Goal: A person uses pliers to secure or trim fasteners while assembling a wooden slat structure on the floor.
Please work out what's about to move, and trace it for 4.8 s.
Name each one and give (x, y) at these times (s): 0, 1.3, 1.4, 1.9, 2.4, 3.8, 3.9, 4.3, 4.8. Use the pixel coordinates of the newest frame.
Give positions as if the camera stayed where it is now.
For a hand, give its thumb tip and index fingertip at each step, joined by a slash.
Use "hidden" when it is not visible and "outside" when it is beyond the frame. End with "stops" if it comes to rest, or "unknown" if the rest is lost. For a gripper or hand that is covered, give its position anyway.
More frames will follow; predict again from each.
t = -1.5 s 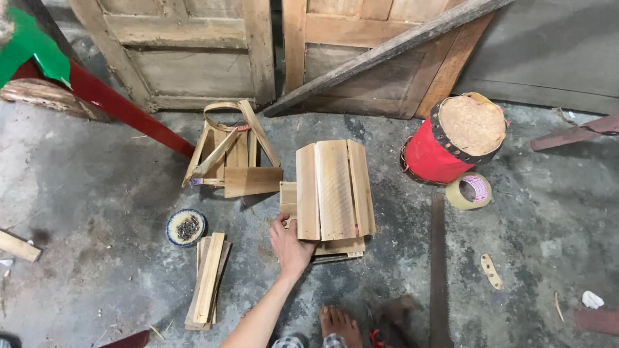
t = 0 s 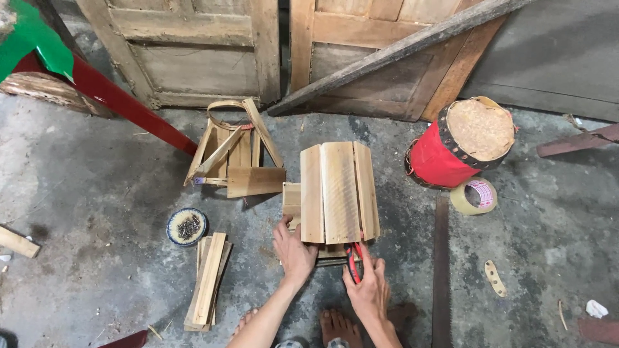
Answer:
red-handled pliers: (354, 262) (358, 272) (359, 278) (397, 297) (381, 294) (353, 260) stops
left hand: (312, 247)/(303, 226) (313, 247)/(303, 226) (313, 246)/(303, 225) (315, 252)/(295, 229) (336, 251)/(335, 240) (334, 247)/(334, 232) (334, 246)/(333, 230) (336, 245)/(332, 222) (333, 247)/(329, 222)
right hand: (348, 271)/(362, 242) (354, 291)/(367, 259) (355, 304)/(370, 271) (321, 318)/(329, 312) (370, 316)/(393, 291) (348, 269)/(361, 240) (348, 270)/(360, 242) (348, 268)/(363, 240) (348, 270)/(357, 242)

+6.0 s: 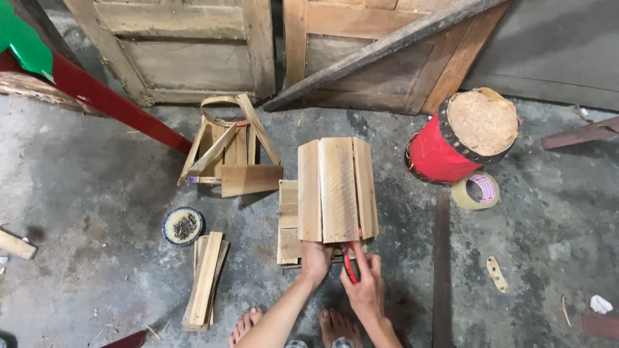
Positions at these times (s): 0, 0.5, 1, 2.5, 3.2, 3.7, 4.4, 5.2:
red-handled pliers: (350, 260) (350, 259) (352, 261) (350, 261) (350, 261) (352, 261) (351, 263) (392, 308)
left hand: (327, 248)/(330, 238) (332, 242)/(328, 221) (332, 246)/(331, 233) (329, 249)/(332, 237) (330, 247)/(333, 233) (329, 247)/(331, 234) (326, 250)/(331, 237) (329, 251)/(329, 243)
right hand: (347, 271)/(356, 240) (346, 269)/(355, 239) (346, 273)/(360, 244) (344, 266)/(358, 236) (346, 272)/(354, 242) (349, 271)/(359, 240) (348, 270)/(359, 237) (386, 330)/(402, 303)

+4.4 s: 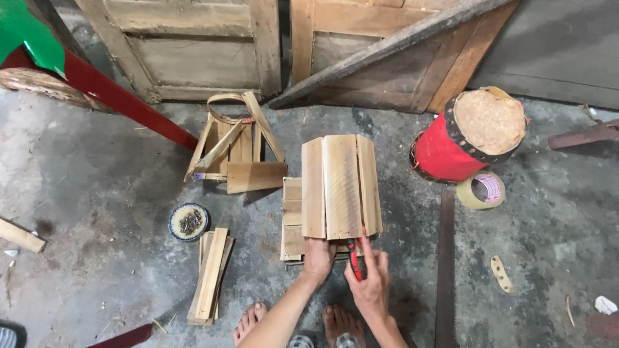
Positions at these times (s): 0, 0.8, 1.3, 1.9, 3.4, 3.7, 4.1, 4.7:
red-handled pliers: (356, 258) (395, 304) (409, 285) stops
wooden slat structure with curved roof: (340, 188) (340, 188) (340, 188) (345, 187) (347, 184) (353, 182) (348, 186) (341, 190)
left hand: (331, 246)/(335, 232) (333, 246)/(333, 238) (333, 246)/(335, 241) (311, 252)/(295, 242) (320, 225)/(310, 195) (324, 221)/(318, 187) (321, 226)/(310, 196) (316, 240)/(305, 202)
right hand: (352, 265)/(363, 233) (389, 325)/(405, 299) (378, 270)/(408, 246) (364, 229)/(380, 210) (367, 227)/(375, 213) stops

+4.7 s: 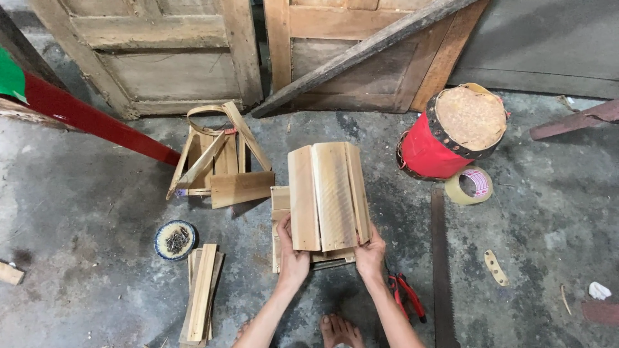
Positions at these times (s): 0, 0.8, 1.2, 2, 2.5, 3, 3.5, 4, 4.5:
left hand: (305, 252)/(291, 213) (305, 240)/(292, 206) (314, 242)/(283, 208) (324, 245)/(291, 227) (324, 241)/(292, 226) (297, 220)/(299, 212) (302, 221)/(309, 191) (302, 244)/(300, 208) (293, 253)/(278, 230)

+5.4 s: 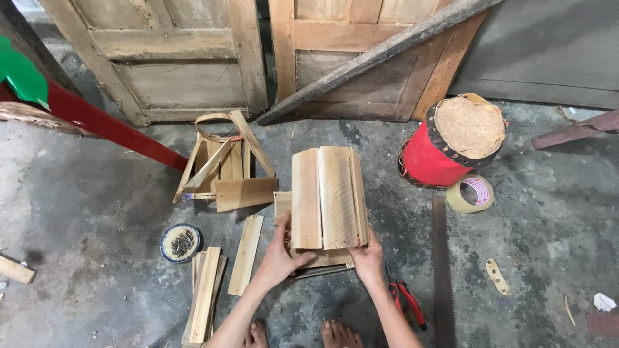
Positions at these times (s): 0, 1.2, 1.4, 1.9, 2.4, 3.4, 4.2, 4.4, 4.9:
left hand: (312, 257)/(291, 213) (301, 255)/(294, 219) (297, 254)/(294, 214) (296, 256)/(292, 216) (296, 257)/(289, 216) (323, 254)/(327, 225) (325, 245)/(323, 223) (322, 247)/(320, 225) (274, 266)/(276, 246)
right hand: (348, 245)/(360, 225) (342, 257)/(357, 233) (341, 257)/(357, 235) (351, 262)/(358, 231) (347, 258)/(360, 231) (347, 254)/(357, 230) (346, 253)/(358, 228) (345, 254)/(357, 230) (351, 258)/(353, 238)

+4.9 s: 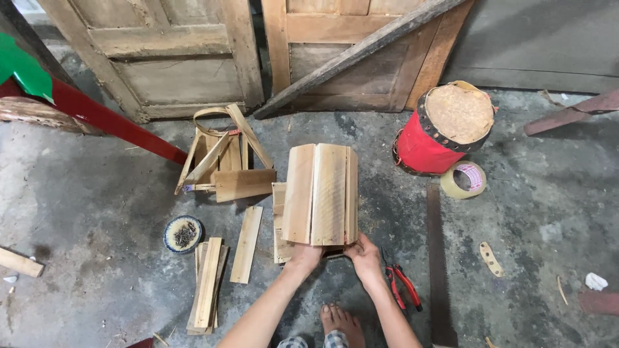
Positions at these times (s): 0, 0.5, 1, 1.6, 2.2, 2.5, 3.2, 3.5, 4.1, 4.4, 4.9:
left hand: (274, 259)/(276, 240) (276, 274)/(279, 255) (314, 255)/(318, 239) (312, 261)/(312, 255) (306, 246)/(303, 236) (308, 240)/(311, 238) (308, 241)/(306, 237) (306, 244)/(305, 233) (310, 242)/(304, 235) (315, 244)/(303, 234) (315, 240)/(305, 229)
right hand: (349, 251)/(352, 231) (368, 238)/(369, 216) (339, 273)/(343, 253) (339, 269)/(341, 247) (342, 270)/(341, 249) (342, 271)/(340, 248) (344, 269)/(341, 247) (344, 269)/(341, 248) (346, 266)/(343, 248) (349, 261)/(344, 252) (341, 256)/(342, 248)

